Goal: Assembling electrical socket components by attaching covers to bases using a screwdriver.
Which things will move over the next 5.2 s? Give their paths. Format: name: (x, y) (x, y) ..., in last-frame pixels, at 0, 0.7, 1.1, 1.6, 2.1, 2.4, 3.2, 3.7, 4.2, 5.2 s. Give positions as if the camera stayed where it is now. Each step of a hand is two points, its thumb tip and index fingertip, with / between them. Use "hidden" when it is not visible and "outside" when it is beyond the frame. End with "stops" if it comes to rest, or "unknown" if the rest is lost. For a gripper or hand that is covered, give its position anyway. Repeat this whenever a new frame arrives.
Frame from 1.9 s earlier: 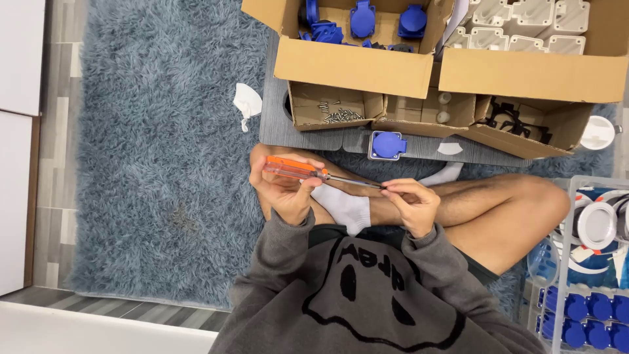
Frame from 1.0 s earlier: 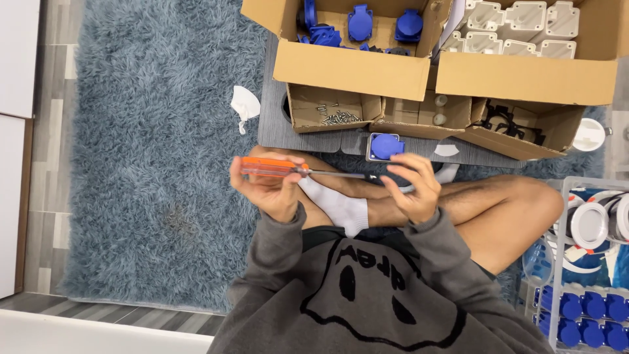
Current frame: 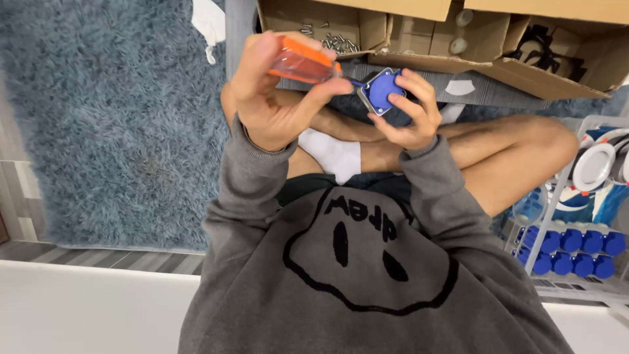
orange-handled screwdriver: (310, 64) (349, 44) (370, 66) (370, 68) (373, 64) (374, 71) (382, 68) (382, 69) (377, 78) (386, 66)
left hand: (347, 86)/(275, 41) (385, 68)/(346, 19) (387, 87)/(393, 30) (399, 84)/(394, 39) (382, 67)/(393, 28) (402, 90)/(399, 43) (384, 75)/(406, 32) (409, 95)/(406, 34) (407, 102)/(401, 43) (401, 77)/(408, 36)

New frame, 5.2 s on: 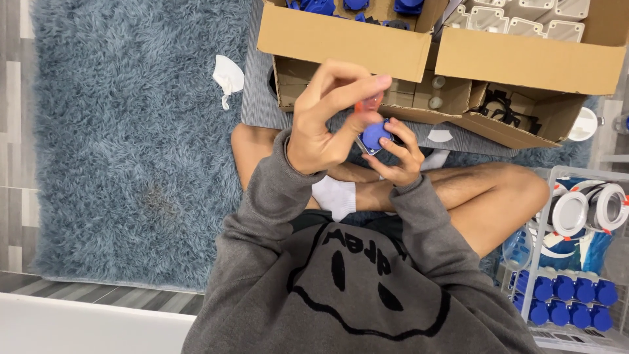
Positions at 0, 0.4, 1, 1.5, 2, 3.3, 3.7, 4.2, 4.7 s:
orange-handled screwdriver: (370, 103) (367, 106) (369, 104) (373, 109) (377, 105) (381, 107) (380, 107) (382, 110) (375, 109)
left hand: (382, 113)/(383, 83) (387, 117)/(382, 84) (368, 102)/(385, 79) (370, 105)/(398, 79) (376, 107)/(396, 74) (380, 109)/(407, 79) (376, 107)/(406, 77) (387, 113)/(405, 81) (393, 114)/(396, 76)

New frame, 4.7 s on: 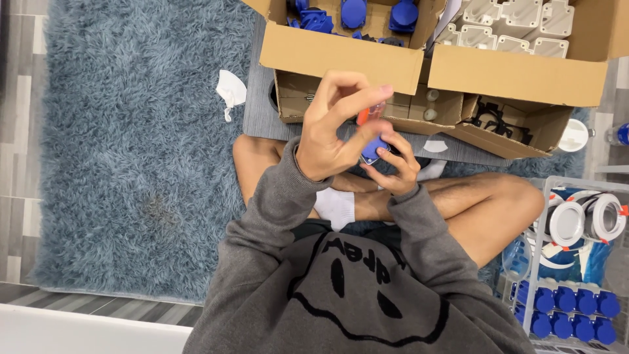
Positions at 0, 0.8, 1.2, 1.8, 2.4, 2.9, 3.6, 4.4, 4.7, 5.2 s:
left hand: (387, 119)/(389, 83) (394, 133)/(393, 86) (395, 130)/(396, 85) (381, 115)/(392, 87) (368, 111)/(398, 86) (369, 112)/(397, 86) (369, 117)/(396, 92) (361, 117)/(386, 97) (366, 113)/(386, 91) (386, 130)/(391, 90)

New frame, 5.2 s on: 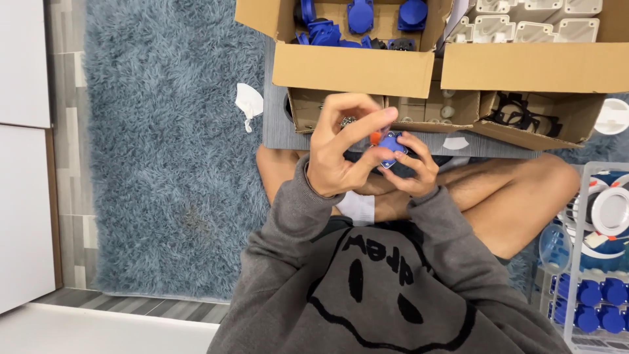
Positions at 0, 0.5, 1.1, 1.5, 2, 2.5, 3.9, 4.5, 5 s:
orange-handled screwdriver: (377, 136) (384, 126) (375, 124) (375, 122) (371, 120) (365, 126) (387, 198) (380, 178) (372, 158)
white socket with blue cover: (390, 148) (389, 150) (391, 149) (393, 150) (390, 152) (389, 151) (396, 151) (408, 171) (388, 190)
left hand: (393, 149)/(394, 109) (383, 134)/(393, 107) (396, 143)/(395, 102) (396, 141)/(395, 101) (384, 134)/(388, 98) (368, 132)/(388, 103) (374, 198)/(393, 198) (387, 173)/(393, 162) (366, 184)/(384, 161)
right hand: (380, 166)/(394, 151) (380, 166)/(393, 152) (380, 166)/(394, 152) (379, 166)/(394, 153) (380, 167)/(395, 153) (380, 166)/(395, 152) (389, 165)/(408, 141) (404, 185)/(441, 139) (389, 207)/(399, 172)

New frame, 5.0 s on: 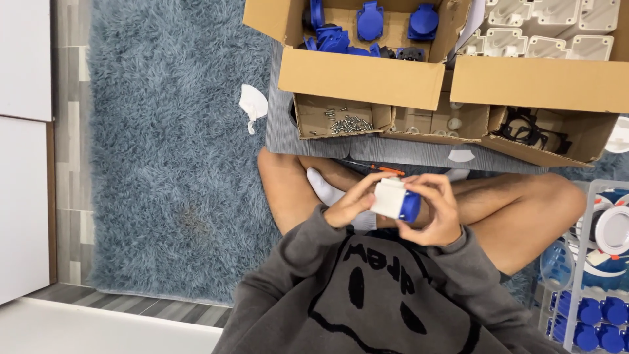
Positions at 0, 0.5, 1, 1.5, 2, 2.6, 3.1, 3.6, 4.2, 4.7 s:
left hand: (372, 194)/(392, 171) (393, 214)/(392, 178) (393, 221)/(395, 173) (389, 220)/(390, 170) (381, 210)/(384, 167) (379, 212)/(383, 179) (384, 219)/(388, 182) (378, 199)/(389, 180) (385, 224)/(388, 183) (384, 218)/(384, 174)
right hand: (394, 218)/(407, 184) (406, 218)/(406, 166) (401, 208)/(403, 180) (408, 210)/(410, 169) (397, 209)/(405, 177) (388, 216)/(397, 173) (390, 207)/(396, 180) (386, 217)/(387, 194) (406, 200)/(400, 175) (387, 216)/(395, 182)

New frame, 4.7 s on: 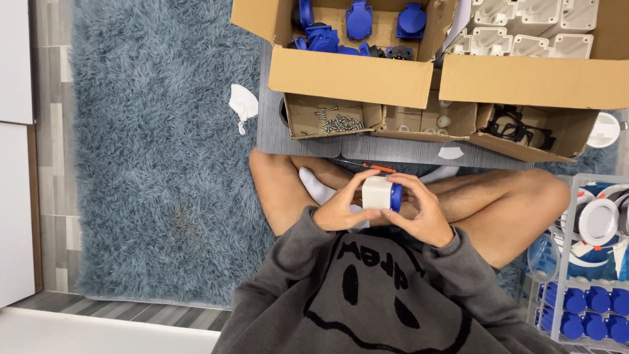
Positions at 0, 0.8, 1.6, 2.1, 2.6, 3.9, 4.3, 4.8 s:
left hand: (378, 214)/(377, 170) (381, 217)/(380, 186) (378, 206)/(375, 174) (381, 221)/(381, 178) stops
right hand: (380, 212)/(388, 178) (386, 205)/(387, 179) (382, 215)/(390, 174) (388, 207)/(387, 182) (380, 217)/(388, 177) (393, 207)/(396, 170) (381, 218)/(388, 180) (385, 221)/(391, 176)

